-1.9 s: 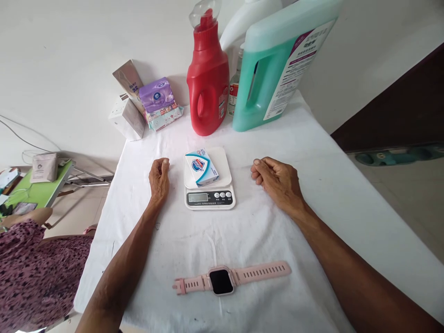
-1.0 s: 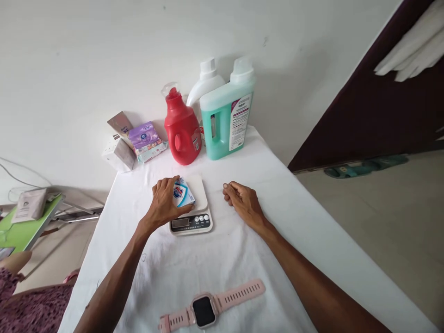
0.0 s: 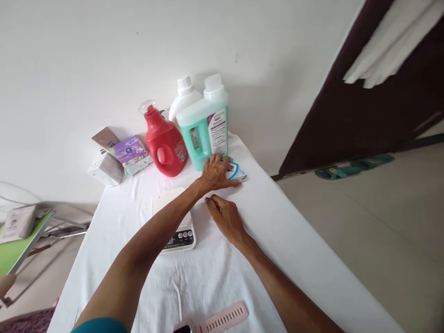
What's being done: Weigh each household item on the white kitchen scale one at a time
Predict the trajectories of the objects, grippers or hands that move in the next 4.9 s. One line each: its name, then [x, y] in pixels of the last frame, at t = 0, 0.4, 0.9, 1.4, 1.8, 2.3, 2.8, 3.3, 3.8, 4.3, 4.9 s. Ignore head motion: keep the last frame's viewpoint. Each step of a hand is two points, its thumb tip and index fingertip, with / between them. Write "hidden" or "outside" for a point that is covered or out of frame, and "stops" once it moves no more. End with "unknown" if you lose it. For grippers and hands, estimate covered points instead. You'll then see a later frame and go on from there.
purple tissue pack: [130, 149] [130, 149] [132, 148] [122, 149] [141, 189] [165, 198] stops
left hand: [240, 185]/[231, 163] [141, 158]/[131, 154] [144, 143]/[121, 144] [132, 148]/[109, 146] [147, 196]/[120, 178] [180, 208]/[145, 187] [117, 204]/[116, 199] [119, 204]/[119, 200] [119, 203]/[119, 200] [125, 207]/[118, 198] [179, 212]/[145, 183]

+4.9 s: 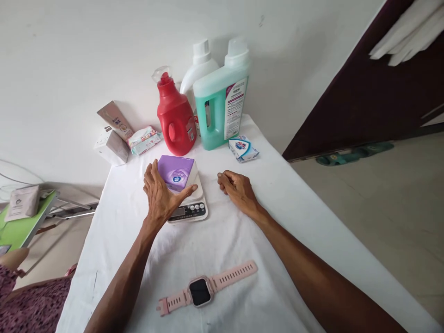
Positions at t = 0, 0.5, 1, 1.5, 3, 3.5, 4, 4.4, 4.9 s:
purple tissue pack: [177, 174] [190, 150] [252, 137] [251, 137] [246, 138] stops
pink and teal wet wipes pack: [145, 140] [145, 140] [145, 140] [145, 140] [147, 138] [149, 141] [130, 165] [154, 175] [181, 178]
left hand: [194, 185]/[158, 158] [200, 162]/[172, 134] [258, 149]/[241, 119] [259, 155]/[239, 122] [154, 143]/[136, 138] [153, 149]/[139, 139] [136, 168]/[128, 166] [153, 188]/[144, 173] [176, 191]/[170, 171]

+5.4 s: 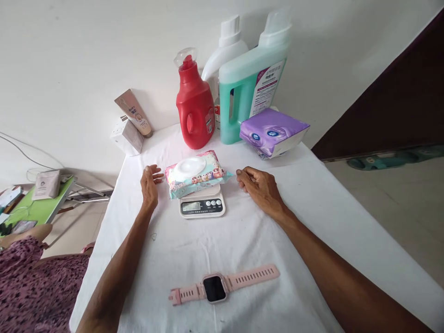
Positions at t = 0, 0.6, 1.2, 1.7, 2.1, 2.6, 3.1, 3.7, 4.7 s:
pink and teal wet wipes pack: [196, 173] [196, 173] [196, 173] [196, 173] [198, 172] [235, 157] [289, 170] [272, 172] [272, 172]
left hand: [144, 165]/[156, 164] [154, 170]/[164, 174] [153, 170]/[165, 175] [182, 181]/[167, 152] [195, 188]/[192, 160] [225, 175]/[223, 144] [265, 181]/[283, 154] [238, 161]/[239, 132] unknown
right hand: [234, 171]/[238, 185] [233, 172]/[237, 185] [233, 172]/[237, 185] [234, 171]/[237, 185] [229, 178]/[232, 189] [233, 182]/[229, 182] [232, 197]/[231, 201] [229, 199]/[229, 207] [232, 193]/[237, 205]

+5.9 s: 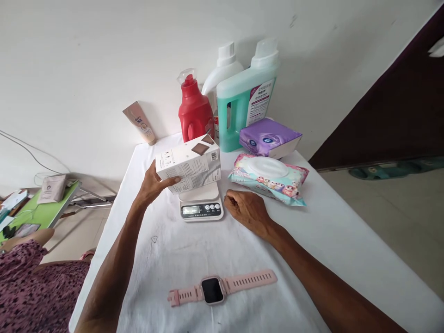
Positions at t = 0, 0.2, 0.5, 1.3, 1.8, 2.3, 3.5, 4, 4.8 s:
white printed cardboard box: [189, 164] [190, 164] [190, 164] [190, 164] [190, 164] [188, 163] [285, 136] [281, 137] [289, 139]
left hand: [179, 179]/[171, 158] [142, 165]/[161, 161] [150, 171]/[164, 173] [159, 170]/[165, 182] [156, 171]/[166, 180] [181, 176]/[164, 156] [267, 146]/[248, 123] [260, 148]/[243, 116] [149, 130]/[132, 126]
right hand: [229, 200]/[235, 208] [229, 200]/[235, 207] [229, 200]/[237, 207] [230, 200]/[237, 208] [229, 200]/[236, 208] [229, 199]/[235, 207] [228, 196]/[227, 203] [229, 198]/[228, 205] [229, 196]/[236, 206]

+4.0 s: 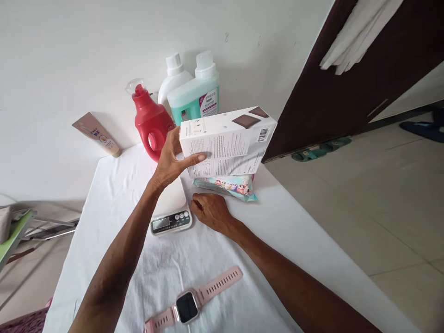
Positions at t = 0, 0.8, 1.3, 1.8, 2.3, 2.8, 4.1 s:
beige conditioner tube: [96, 134] [96, 134] [87, 147] [73, 168] [141, 163] [149, 164] [154, 158]
left hand: [206, 158]/[190, 128] [110, 144]/[89, 141] unknown

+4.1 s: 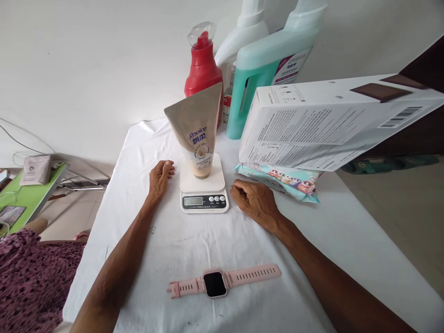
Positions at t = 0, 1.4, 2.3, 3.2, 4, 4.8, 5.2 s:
beige conditioner tube: [197, 130] [197, 130] [190, 128] [242, 106] [240, 110] stops
red detergent bottle: [204, 79] [204, 79] [204, 79] [204, 79] [203, 91] [150, 111] [139, 118]
left hand: [170, 159]/[174, 166] [173, 161]/[174, 166] [214, 151]/[205, 149] [247, 130]/[232, 134] [201, 102]/[194, 118] [152, 115]/[142, 138] [137, 125]/[129, 152]

